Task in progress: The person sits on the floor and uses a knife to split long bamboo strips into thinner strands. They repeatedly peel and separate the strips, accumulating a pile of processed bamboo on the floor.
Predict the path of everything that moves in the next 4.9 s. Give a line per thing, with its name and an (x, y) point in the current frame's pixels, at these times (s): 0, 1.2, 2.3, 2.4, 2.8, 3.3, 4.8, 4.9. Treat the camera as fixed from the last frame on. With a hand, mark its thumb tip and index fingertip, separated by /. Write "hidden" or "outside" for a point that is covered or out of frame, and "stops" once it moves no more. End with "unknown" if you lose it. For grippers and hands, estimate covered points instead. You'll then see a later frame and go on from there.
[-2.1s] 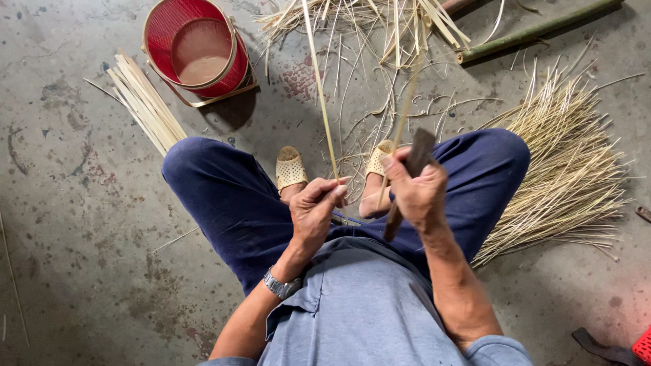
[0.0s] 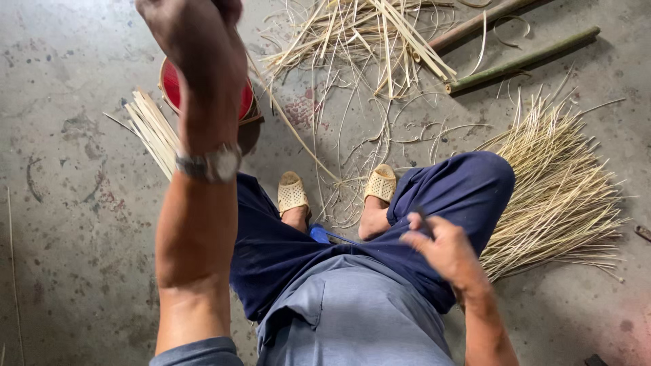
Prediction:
dark knife with wooden handle: hidden (406, 232) (401, 255) (401, 261) (411, 287) (411, 279) (423, 261) (414, 256)
long pale bamboo strip: hidden (326, 194) (332, 200) (333, 199) (334, 204) (334, 210) (377, 243) (386, 248)
right hand: (409, 233)/(411, 226) (429, 243)/(419, 227) (408, 271)/(395, 248) (408, 276)/(397, 252) (411, 292)/(409, 276) (411, 291)/(407, 273) (419, 264)/(405, 248) (413, 262)/(403, 249)

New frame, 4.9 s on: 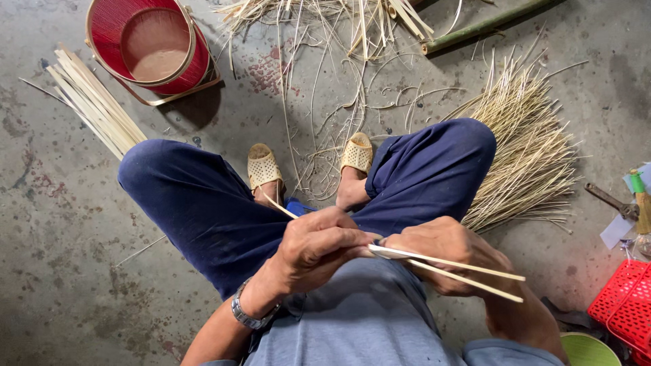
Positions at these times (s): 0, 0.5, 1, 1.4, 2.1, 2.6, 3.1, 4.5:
dark knife with wooden handle: (405, 254) (417, 257) (421, 256) (412, 251) (401, 244) (402, 237) (411, 235) (412, 239)
long pale bamboo strip: (376, 249) (404, 249) (430, 255) (440, 255) (451, 247) (459, 243) (464, 239) (472, 241)
left hand: (370, 253)/(370, 236) (361, 247)/(360, 226) (356, 251)/(356, 219) (358, 242)/(357, 226) (368, 241)/(369, 216) (362, 231)/(361, 219) (356, 231)/(356, 215) (345, 232)/(347, 213)
right hand: (403, 260)/(393, 248) (414, 259)/(400, 244) (416, 259)/(405, 245) (406, 252)/(393, 239) (392, 248)/(383, 239) (395, 244)/(382, 232) (399, 236)/(393, 227) (394, 240)/(387, 228)

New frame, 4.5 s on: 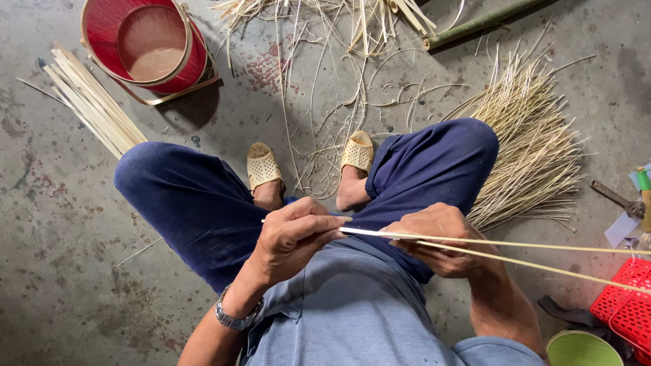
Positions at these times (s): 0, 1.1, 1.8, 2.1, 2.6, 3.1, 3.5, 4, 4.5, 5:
dark knife with wooden handle: (412, 243) (404, 238) (399, 239) (387, 240) (363, 239) (358, 238) (360, 256) (388, 213) (394, 214) (498, 198)
long pale bamboo strip: (473, 247) (477, 237) (480, 234) (486, 235) (446, 166) (413, 148) (339, 105) (331, 95) (351, 79) (539, 79)
left hand: (344, 236)/(346, 217) (348, 238)/(350, 224) (342, 237)/(344, 223) (352, 243)/(355, 226) (393, 214)/(410, 199) (390, 191)/(393, 198) (342, 105)/(353, 112) (339, 104)/(346, 105) (350, 101)/(364, 107) (312, 152)/(311, 160)
right hand: (394, 244)/(387, 232) (386, 243)/(379, 234) (384, 244)/(376, 234) (370, 246)/(368, 239) (363, 251)/(358, 240) (364, 249)/(352, 242) (358, 263)/(364, 260) (361, 201)/(354, 192) (368, 200)/(365, 202) (497, 169)/(493, 176)

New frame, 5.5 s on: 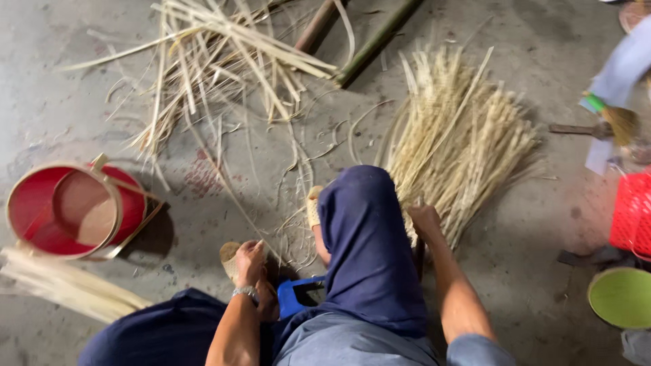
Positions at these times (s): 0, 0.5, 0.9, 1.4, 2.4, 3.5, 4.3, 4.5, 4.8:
dark knife with wooden handle: (420, 244) hidden hidden hidden (270, 271) (353, 304) outside outside outside
long pale bamboo strip: (294, 153) (294, 153) (226, 190) (223, 174) (183, 202) (160, 318) (211, 334) (230, 330) (243, 325)
left hand: (262, 237)/(260, 239) (265, 225)/(257, 233) (257, 234)/(253, 236) (260, 218)/(261, 218) outside/(129, 331) (227, 338)/(217, 342) outside outside outside
right hand: (406, 204)/(414, 206) (372, 221)/(379, 231) (384, 216)/(388, 226) (400, 194)/(400, 199) (252, 285)/(257, 275) (345, 292)/(343, 283) outside/(324, 346) outside outside

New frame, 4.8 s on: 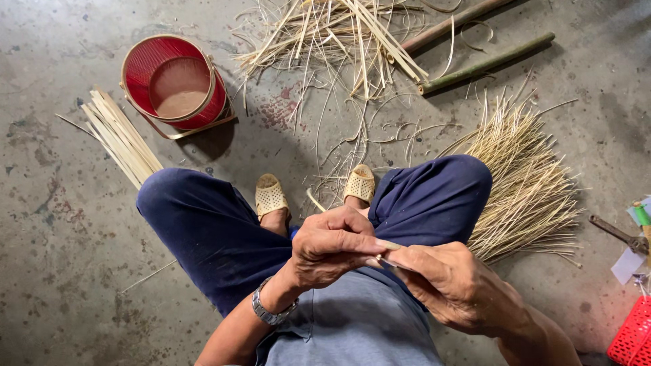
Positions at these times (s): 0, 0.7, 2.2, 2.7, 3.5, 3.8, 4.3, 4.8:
dark knife with wooden handle: (401, 265) (399, 265) (410, 268) (414, 267) (399, 257) (399, 259) (401, 260) (410, 257)
long pale bamboo strip: (321, 207) (321, 207) (310, 222) (345, 239) (361, 244) (369, 248) (392, 255) (426, 256)
left hand: (376, 267)/(381, 245) (378, 266)/(383, 244) (373, 262)/(376, 240) (366, 258)/(367, 227) (365, 250)/(365, 234) (371, 255)/(372, 238) (359, 253)/(359, 237) (353, 248)/(355, 231)
right hand: (400, 277)/(392, 252) (400, 279)/(389, 256) (398, 278)/(392, 259) (398, 272)/(392, 253) (390, 262)/(379, 245) (388, 265)/(378, 252) (390, 264)/(384, 252) (407, 262)/(397, 255)

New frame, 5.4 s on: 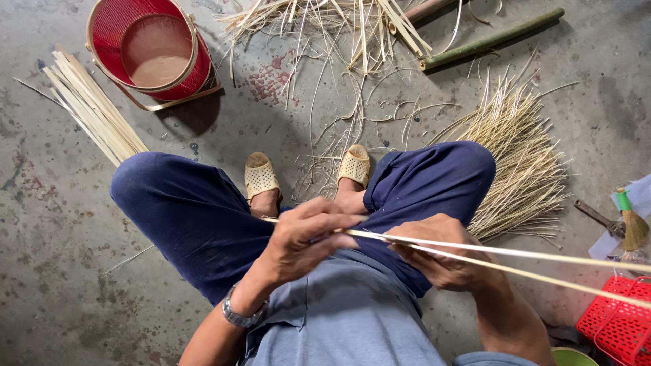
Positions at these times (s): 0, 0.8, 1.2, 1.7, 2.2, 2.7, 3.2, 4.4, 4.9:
dark knife with wooden handle: (409, 245) (419, 249) (397, 247) (405, 243) (402, 237) (384, 235) (395, 230) (409, 217) (383, 203)
long pale bamboo strip: (448, 249) (460, 252) (458, 249) (468, 247) (473, 242) (476, 246) (481, 236) (460, 125) (413, 83)
left hand: (354, 246)/(357, 223) (350, 242)/(353, 223) (366, 246)/(367, 230) (343, 239)/(344, 223) (348, 239)/(348, 216) (358, 235)/(361, 219) (344, 237)/(349, 220) (346, 214)/(354, 202) (349, 198)/(349, 197)
right hand: (400, 257)/(386, 248) (409, 251)/(402, 246) (388, 254)/(380, 246) (404, 252)/(390, 244) (394, 243)/(386, 234) (375, 242)/(374, 239) (386, 241)/(376, 230) (403, 193)/(395, 183) (367, 176)/(364, 180)

